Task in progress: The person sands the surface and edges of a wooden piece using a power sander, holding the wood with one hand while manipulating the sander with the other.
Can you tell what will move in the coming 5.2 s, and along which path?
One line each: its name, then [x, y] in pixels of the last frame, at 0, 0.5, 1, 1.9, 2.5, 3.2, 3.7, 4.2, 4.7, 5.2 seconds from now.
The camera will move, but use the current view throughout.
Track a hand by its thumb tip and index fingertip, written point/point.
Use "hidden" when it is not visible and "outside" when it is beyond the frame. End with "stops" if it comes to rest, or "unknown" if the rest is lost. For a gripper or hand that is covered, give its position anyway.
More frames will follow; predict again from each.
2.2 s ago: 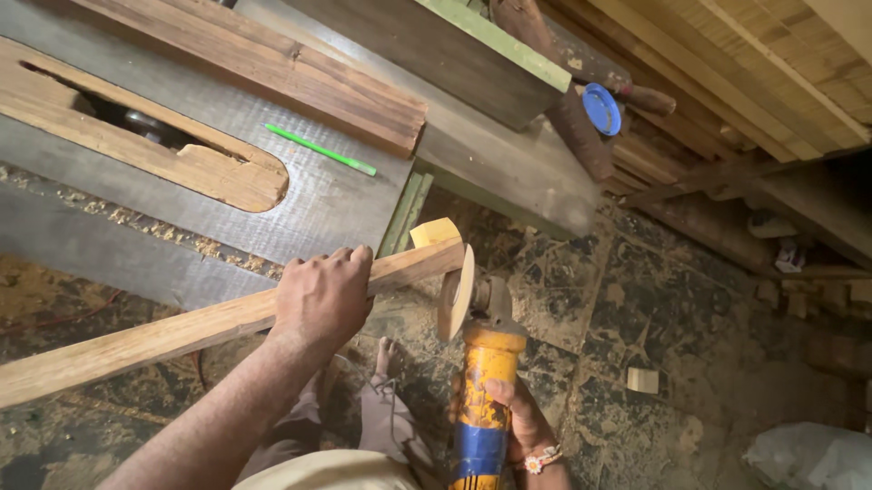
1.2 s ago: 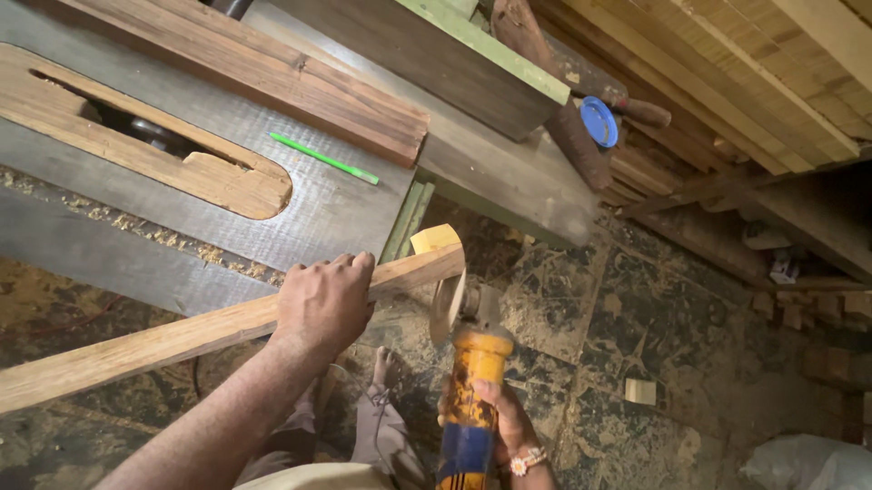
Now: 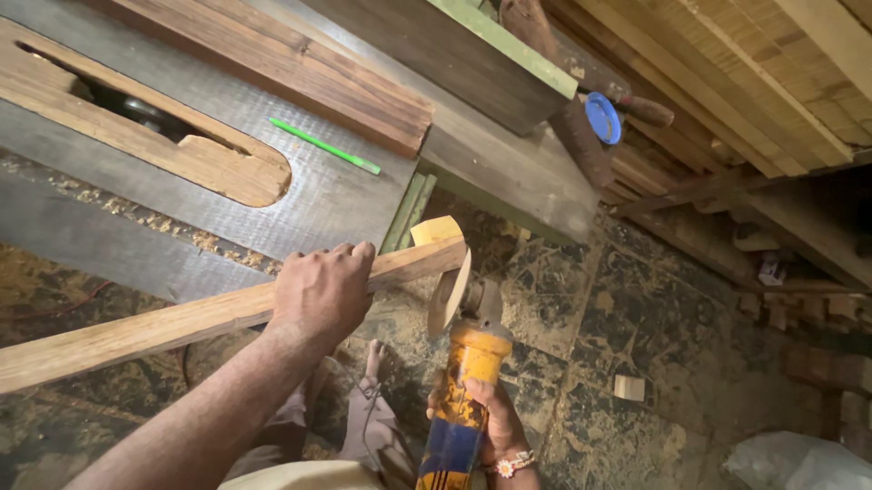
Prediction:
yellow and blue disc sander (angle grinder): [469, 374] [461, 374] [458, 378] [476, 376] [486, 366] [510, 355] [513, 353] [516, 352] [515, 353] [493, 366]
left hand: [355, 281]/[357, 268] [358, 283]/[360, 268] [357, 283]/[360, 268] [353, 281]/[357, 265] [358, 288]/[357, 266] [365, 296]/[358, 270] stops
right hand: [473, 383]/[452, 368] [465, 381]/[441, 369] [461, 381]/[440, 368] [479, 384]/[454, 371] [492, 376]/[467, 361] [519, 366]/[489, 356] [522, 362]/[492, 354] [525, 361]/[496, 352] [524, 366]/[493, 353] [497, 378]/[472, 367]

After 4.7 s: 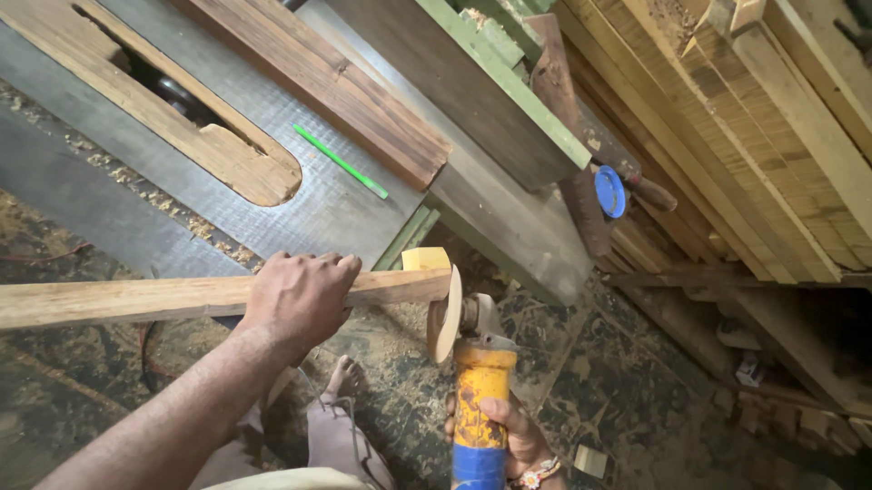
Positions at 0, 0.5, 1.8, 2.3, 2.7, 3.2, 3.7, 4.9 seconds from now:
yellow and blue disc sander (angle grinder): [482, 391] [458, 399] [436, 398] [431, 391] [432, 394] [436, 393] [435, 396] [461, 391]
left hand: [345, 303]/[341, 279] [346, 302]/[343, 273] [339, 286]/[342, 266] [339, 280]/[345, 267] [337, 276]/[344, 263] [338, 279]/[345, 266] [337, 281]/[344, 270] [337, 296]/[339, 273]
right hand: [488, 405]/[460, 386] [459, 412]/[437, 396] [435, 407]/[414, 391] [432, 405]/[407, 389] [434, 404]/[413, 387] [435, 405]/[418, 387] [437, 406]/[416, 391] [463, 403]/[443, 383]

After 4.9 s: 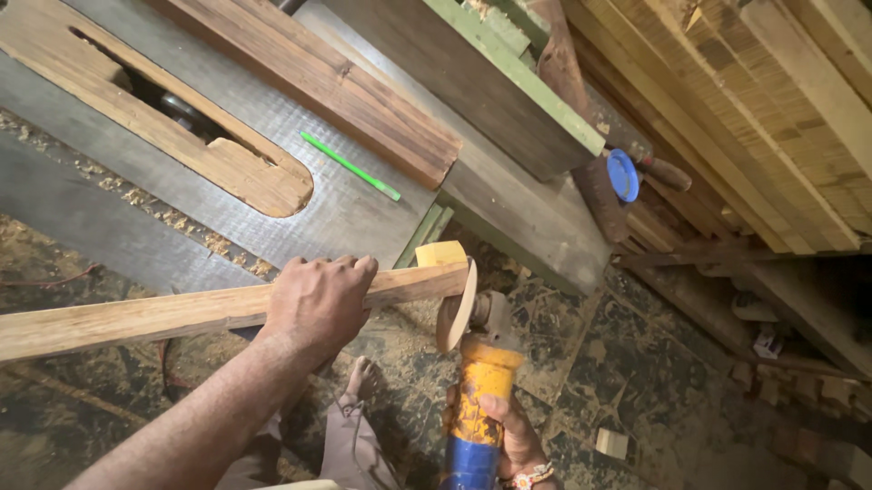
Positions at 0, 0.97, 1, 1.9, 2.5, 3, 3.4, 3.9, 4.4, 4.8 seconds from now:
long light wooden piece with block end: [223, 309] [224, 313] [223, 314] [220, 321] [217, 325] [216, 320] [214, 317] [205, 308] stops
yellow and blue disc sander (angle grinder): [484, 388] [491, 381] [491, 381] [510, 365] [517, 360] [522, 360] [509, 369] [485, 381] [497, 383] [492, 383]
left hand: [358, 302]/[358, 279] [358, 304]/[358, 285] [358, 304]/[358, 285] [354, 315]/[358, 292] [351, 320]/[354, 290] [349, 314]/[356, 291] [355, 310]/[349, 291] [348, 304]/[350, 281] [342, 298]/[350, 284] [350, 308]/[349, 283]
right hand: [487, 400]/[464, 380] [497, 393]/[472, 376] [499, 394]/[474, 376] [519, 376]/[490, 373] [528, 372]/[496, 370] [532, 372]/[501, 371] [519, 381]/[489, 376] [493, 396]/[465, 383] [506, 394]/[476, 386] [499, 396]/[471, 385]

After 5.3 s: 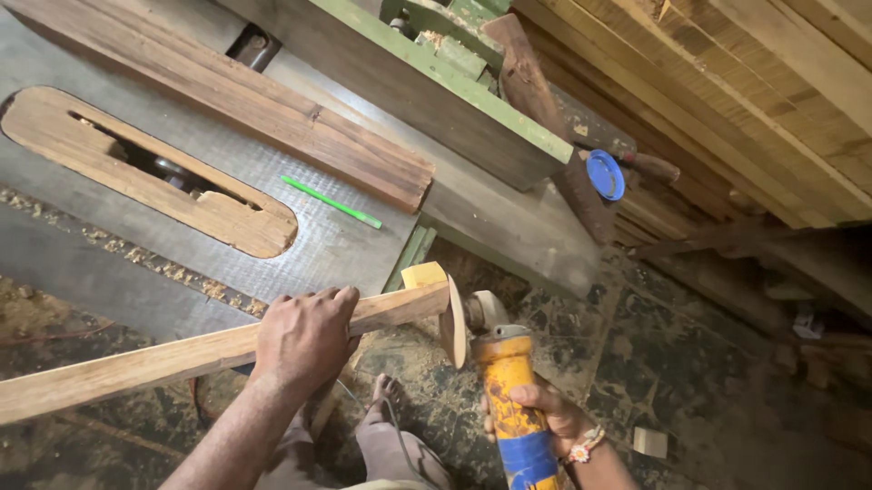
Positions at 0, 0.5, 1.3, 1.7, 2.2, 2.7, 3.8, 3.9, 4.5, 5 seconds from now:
yellow and blue disc sander (angle grinder): [508, 381] [513, 379] [473, 411] [464, 421] [464, 416] [451, 423] [441, 423] [441, 425] [447, 420] [460, 420]
left hand: [357, 338]/[344, 309] [358, 339]/[346, 309] [350, 331]/[346, 311] stops
right hand: [517, 391]/[489, 382] [521, 393]/[492, 384] [473, 422]/[451, 410] [465, 432]/[441, 419] [465, 430]/[442, 414] [452, 432]/[433, 415] [441, 435]/[418, 424] [441, 438]/[417, 425] [449, 430]/[426, 420] [461, 430]/[444, 408]

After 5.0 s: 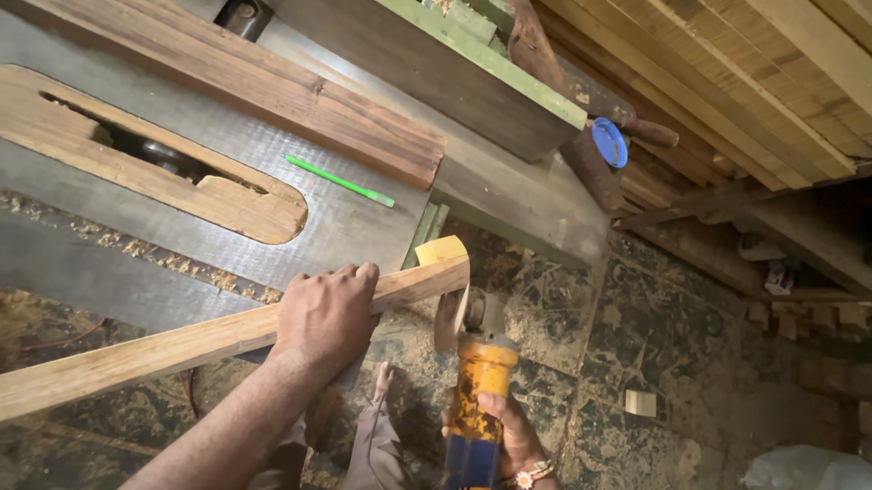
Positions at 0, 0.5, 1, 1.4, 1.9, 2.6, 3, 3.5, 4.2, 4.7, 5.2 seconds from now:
long light wooden piece with block end: [230, 335] [230, 336] [231, 338] [235, 336] [235, 339] [233, 350] [236, 346] [237, 338] [261, 223] [267, 248] [257, 263]
yellow and blue disc sander (angle grinder): [480, 387] [492, 380] [501, 372] [511, 366] [515, 356] [525, 353] [526, 357] [521, 376] [541, 414] [526, 410] [517, 408]
left hand: [364, 308]/[362, 289] [365, 311]/[359, 289] [368, 314]/[357, 292] [377, 317]/[356, 290] [371, 320]/[358, 294] [366, 328]/[362, 302] [357, 327]/[364, 307] [363, 322]/[365, 298] [354, 313]/[375, 286] [374, 326]/[383, 288] [380, 319]/[377, 289]
right hand: [484, 395]/[461, 377] [496, 392]/[472, 374] [506, 386]/[479, 372] [516, 378]/[490, 364] [525, 367]/[494, 359] [535, 361]/[504, 358] [535, 366]/[503, 367] [534, 391]/[501, 379] [551, 424]/[516, 405] [534, 419]/[498, 398] [526, 417]/[491, 391]

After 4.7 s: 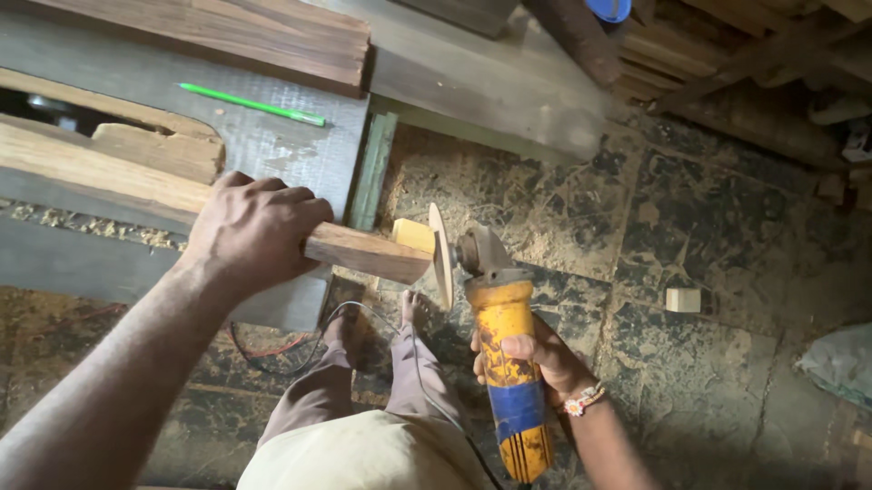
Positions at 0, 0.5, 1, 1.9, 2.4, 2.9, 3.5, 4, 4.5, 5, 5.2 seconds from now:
long light wooden piece with block end: [163, 193] [160, 213] [170, 252] [143, 297] [144, 297] [136, 298] [142, 291] [136, 290] [139, 290] [142, 290] [141, 280]
yellow and blue disc sander (angle grinder): [505, 335] [494, 334] [472, 331] [507, 263] [526, 226] [516, 258] [457, 338] [448, 318] [439, 320] [442, 312] [489, 324]
left hand: [319, 264]/[322, 221] [325, 256]/[316, 224] [328, 238]/[316, 217] [305, 252]/[291, 219] [304, 254]/[291, 222] [304, 255]/[289, 221] [308, 245]/[295, 213] [311, 245]/[295, 213] [307, 246]/[293, 213] [310, 247]/[295, 214] [304, 253]/[304, 219]
right hand: [509, 345]/[479, 325] [499, 343]/[470, 319] [474, 338]/[452, 317] [512, 269]/[484, 256] [533, 230]/[499, 228] [522, 263]/[493, 255] [459, 347]/[438, 329] [447, 327]/[429, 309] [441, 327]/[425, 310] [445, 316]/[428, 308] [497, 330]/[474, 321]

